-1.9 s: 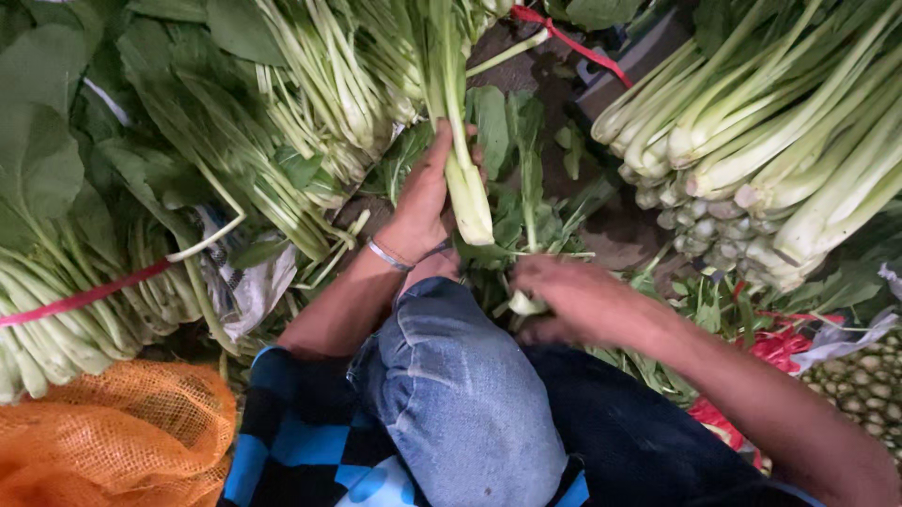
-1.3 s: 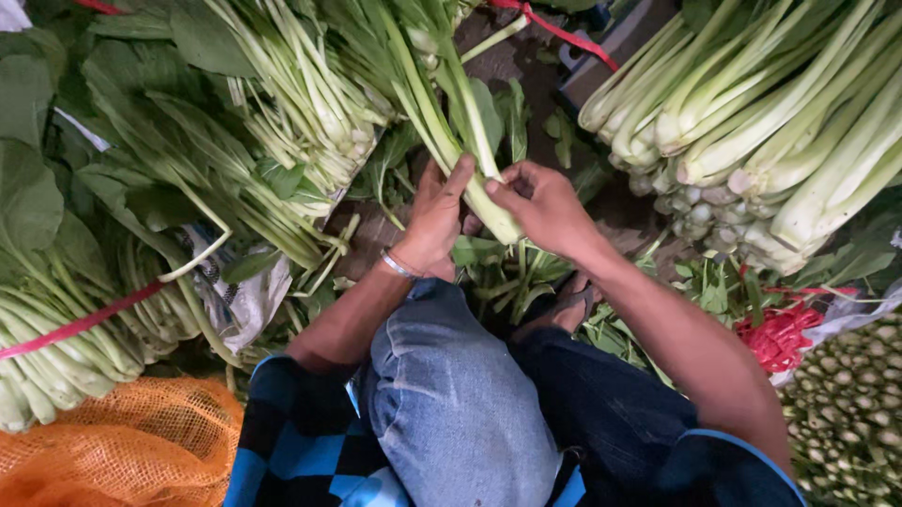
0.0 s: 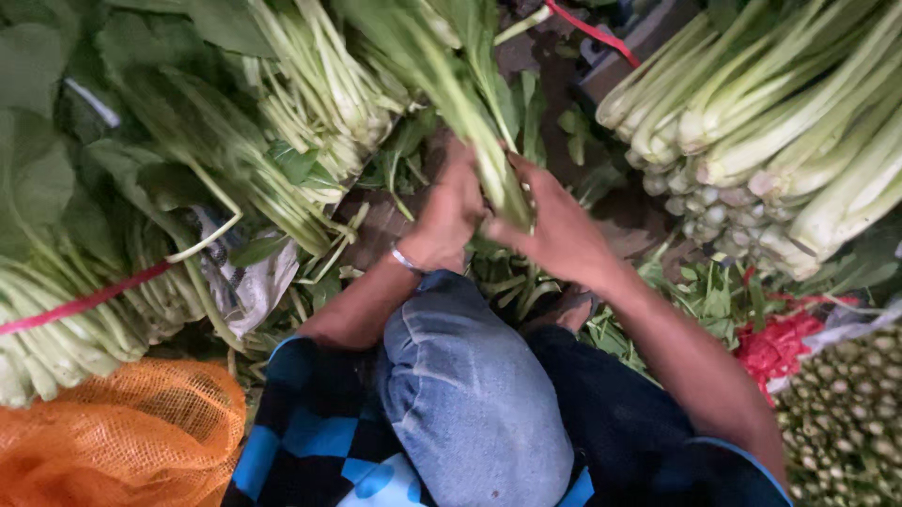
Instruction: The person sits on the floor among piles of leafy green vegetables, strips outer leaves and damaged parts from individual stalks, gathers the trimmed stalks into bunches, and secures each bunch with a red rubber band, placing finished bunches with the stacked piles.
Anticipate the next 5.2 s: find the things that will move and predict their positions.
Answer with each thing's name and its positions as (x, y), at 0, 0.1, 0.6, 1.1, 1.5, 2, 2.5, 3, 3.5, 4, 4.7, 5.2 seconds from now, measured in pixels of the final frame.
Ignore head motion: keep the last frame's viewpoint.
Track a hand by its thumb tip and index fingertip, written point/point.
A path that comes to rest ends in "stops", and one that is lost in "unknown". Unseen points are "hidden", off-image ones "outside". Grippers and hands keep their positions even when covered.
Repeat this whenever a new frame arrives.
thick pale mustard green stalk: (458, 106) (470, 111) (501, 76) (695, 254) outside outside hidden hidden hidden hidden hidden hidden
outer leaf with broad stem: (489, 92) (492, 90) (505, 82) (520, 74) (532, 67) stops
loose slender leafy stalks: hidden hidden hidden hidden hidden hidden (322, 24) outside (453, 29) (475, 83) (502, 78) (460, 115)
left hand: (471, 149)/(481, 133) (495, 162)/(484, 136) (529, 154)/(546, 133) (421, 122)/(412, 82) (405, 90)/(385, 58) (386, 132)/(364, 107) (390, 133)/(302, 99) (369, 120)/(319, 72) (455, 96)/(475, 77) (488, 157)/(492, 127) (510, 131)/(518, 111) (470, 148)/(504, 152)
right hand: (509, 222)/(528, 159) (509, 217)/(531, 156) (546, 199)/(559, 133) (780, 408)/(780, 351) outside (774, 256)/(852, 197) (675, 300)/(701, 230) (341, 100)/(367, 46) (502, 122)/(487, 101) (522, 161)/(522, 141) (543, 169)/(549, 141) (555, 163)/(558, 164)

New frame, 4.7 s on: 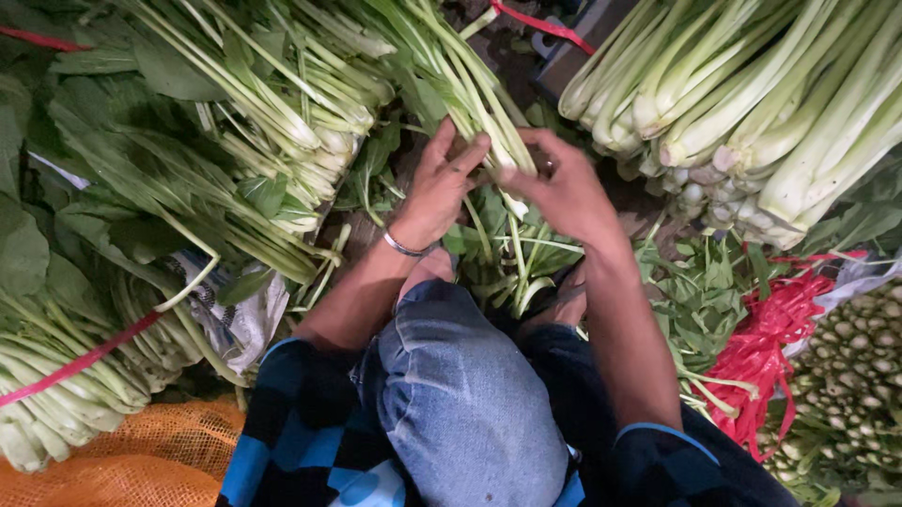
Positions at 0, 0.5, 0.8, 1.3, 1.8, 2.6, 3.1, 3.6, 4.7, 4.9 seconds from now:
loose slender leafy stalks: (458, 85) (423, 126) (432, 116) (431, 122) (407, 126) (448, 122) (456, 87) (532, 202) hidden hidden
pair of light green leafy stalks: (247, 85) (247, 85) (247, 85) (247, 85) (247, 85) (247, 85) (247, 85) (205, 69) (313, 115) (329, 110)
left hand: (472, 137)/(480, 114) (437, 158)/(472, 156) (447, 152)/(467, 143) (437, 147)/(458, 153) (416, 143)/(433, 134) (486, 225)/(488, 191) (327, 128)/(254, 119) (271, 129)/(241, 85) (393, 168)/(398, 140) (413, 171)/(407, 150)
right hand: (510, 170)/(513, 140) (527, 159)/(531, 159) (472, 200)/(485, 182) (490, 208)/(492, 191) (507, 179)/(527, 155) (506, 223)/(509, 189) (477, 194)/(518, 122) (632, 288)/(620, 262) (592, 274)/(574, 251) (511, 234)/(511, 195)

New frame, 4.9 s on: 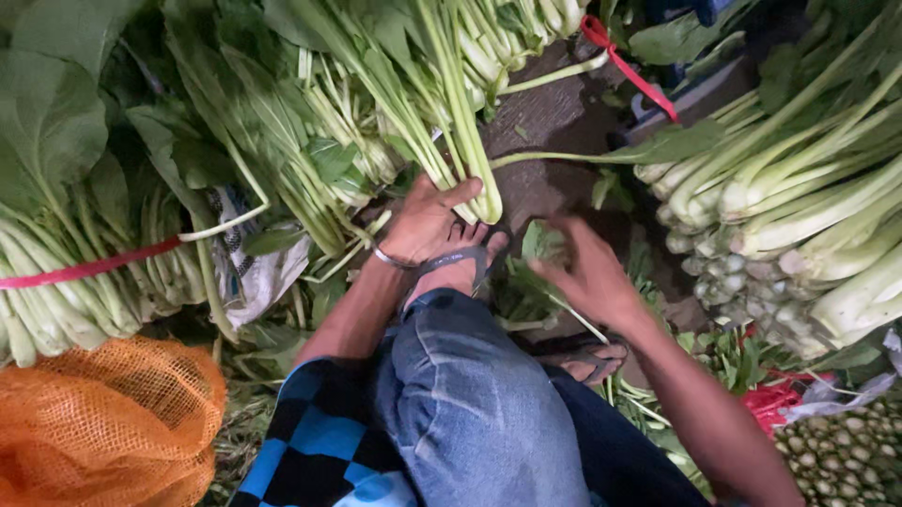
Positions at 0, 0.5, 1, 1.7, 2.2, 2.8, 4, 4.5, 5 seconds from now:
pair of light green leafy stalks: (430, 106) (436, 113) (431, 108) (455, 109) (463, 126) (400, 90) outside (791, 292) (820, 284)
single thin-stemmed leaf: hidden (522, 94) (629, 95) (625, 294) hidden hidden hidden hidden hidden
left hand: (477, 186)/(475, 164) (491, 174)/(489, 160) (490, 174)/(484, 148) (445, 135)/(496, 122) (476, 166)/(508, 147) (418, 141)/(445, 124) outside (864, 287)/outside (888, 279)/outside
right hand: (544, 272)/(554, 236) (519, 193)/(518, 193) (556, 218)/(558, 221) (557, 309)/(569, 269) (491, 247)/(514, 197) (488, 321)/(496, 290) outside (857, 349)/(883, 328) (730, 319)/(786, 312)

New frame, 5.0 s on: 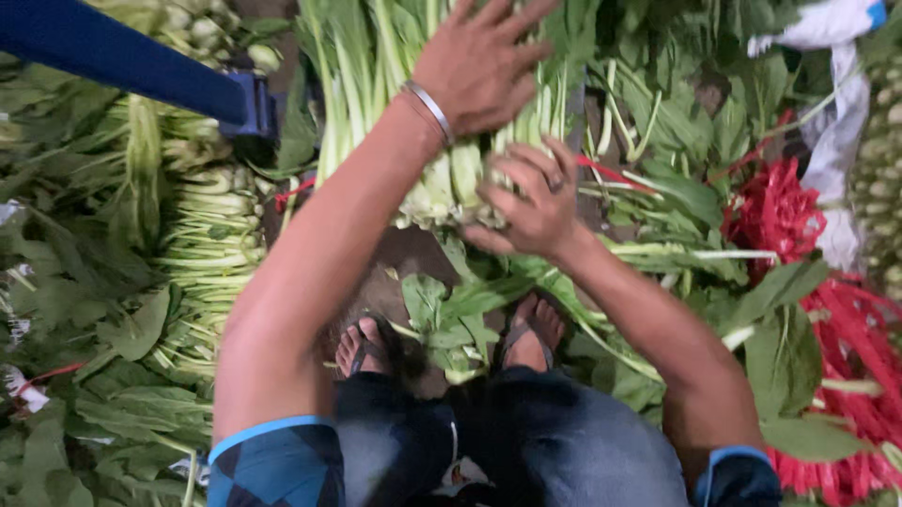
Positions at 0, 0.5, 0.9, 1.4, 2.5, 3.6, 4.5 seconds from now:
handful of thin leafy stalks: hidden hidden hidden (150, 154) (143, 210) (253, 278) (224, 298)
narrow leafy side shoot: hidden hidden hidden hidden hidden (265, 253) (308, 236)
left hand: (531, 83)/(541, 52) (455, 160)/(474, 97) (303, 330)/(338, 322) (260, 292)/(247, 286) (258, 245)/(262, 225) (289, 286)/(284, 275) (221, 323)/(242, 287)
right hand: (462, 235)/(486, 189) (552, 262)/(576, 174) (378, 356)/(333, 271) (302, 305)/(295, 276) (212, 199)/(176, 176) (328, 286)/(334, 280) (359, 265)/(362, 252)

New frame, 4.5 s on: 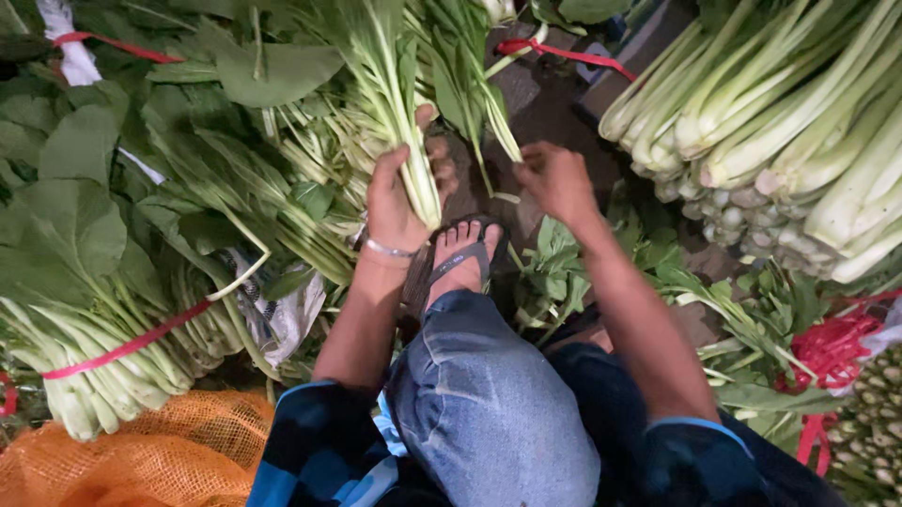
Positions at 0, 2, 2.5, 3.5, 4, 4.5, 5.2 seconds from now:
handful of thin leafy stalks: (395, 113) (333, 96) (353, 90) (387, 96) hidden hidden (385, 85)
left hand: (403, 149)/(430, 118) (373, 116)/(386, 114) (383, 117)/(399, 116) (383, 150)/(402, 135) (367, 69)/(392, 74) unknown
right hand: (519, 169)/(523, 155) outside outside (432, 222)/(450, 180) unknown

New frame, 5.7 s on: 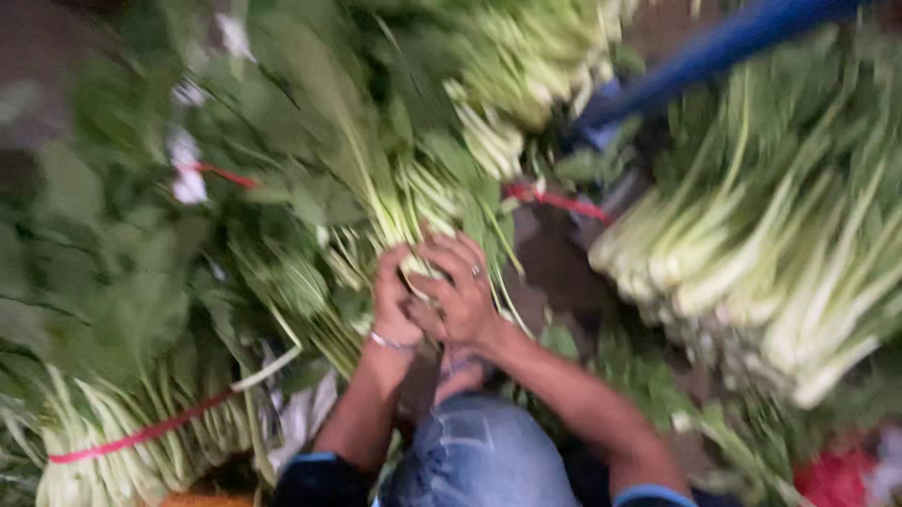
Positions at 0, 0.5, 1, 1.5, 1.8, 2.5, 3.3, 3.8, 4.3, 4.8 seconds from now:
handful of thin leafy stalks: (374, 190) (377, 188) (395, 212) (385, 212) (363, 202) (376, 192) (355, 201) (427, 222) (431, 249) (429, 253)
small dark green leafy sprig: hidden hidden hidden hidden hidden hidden hidden (524, 227) (562, 341) (572, 337)
left hand: (397, 252)/(419, 236) (422, 240)/(440, 222) (450, 245)/(473, 225) (406, 218)/(432, 217) (418, 243)/(434, 237) (386, 197)/(401, 179) (390, 227)/(393, 191) (455, 254)/(461, 229) (453, 268)/(460, 248) (448, 279)/(457, 260)
right hand: (406, 309)/(413, 281) (436, 318)/(440, 257) (463, 271)/(469, 244) (442, 278)/(458, 274) (428, 317)/(433, 303) unknown

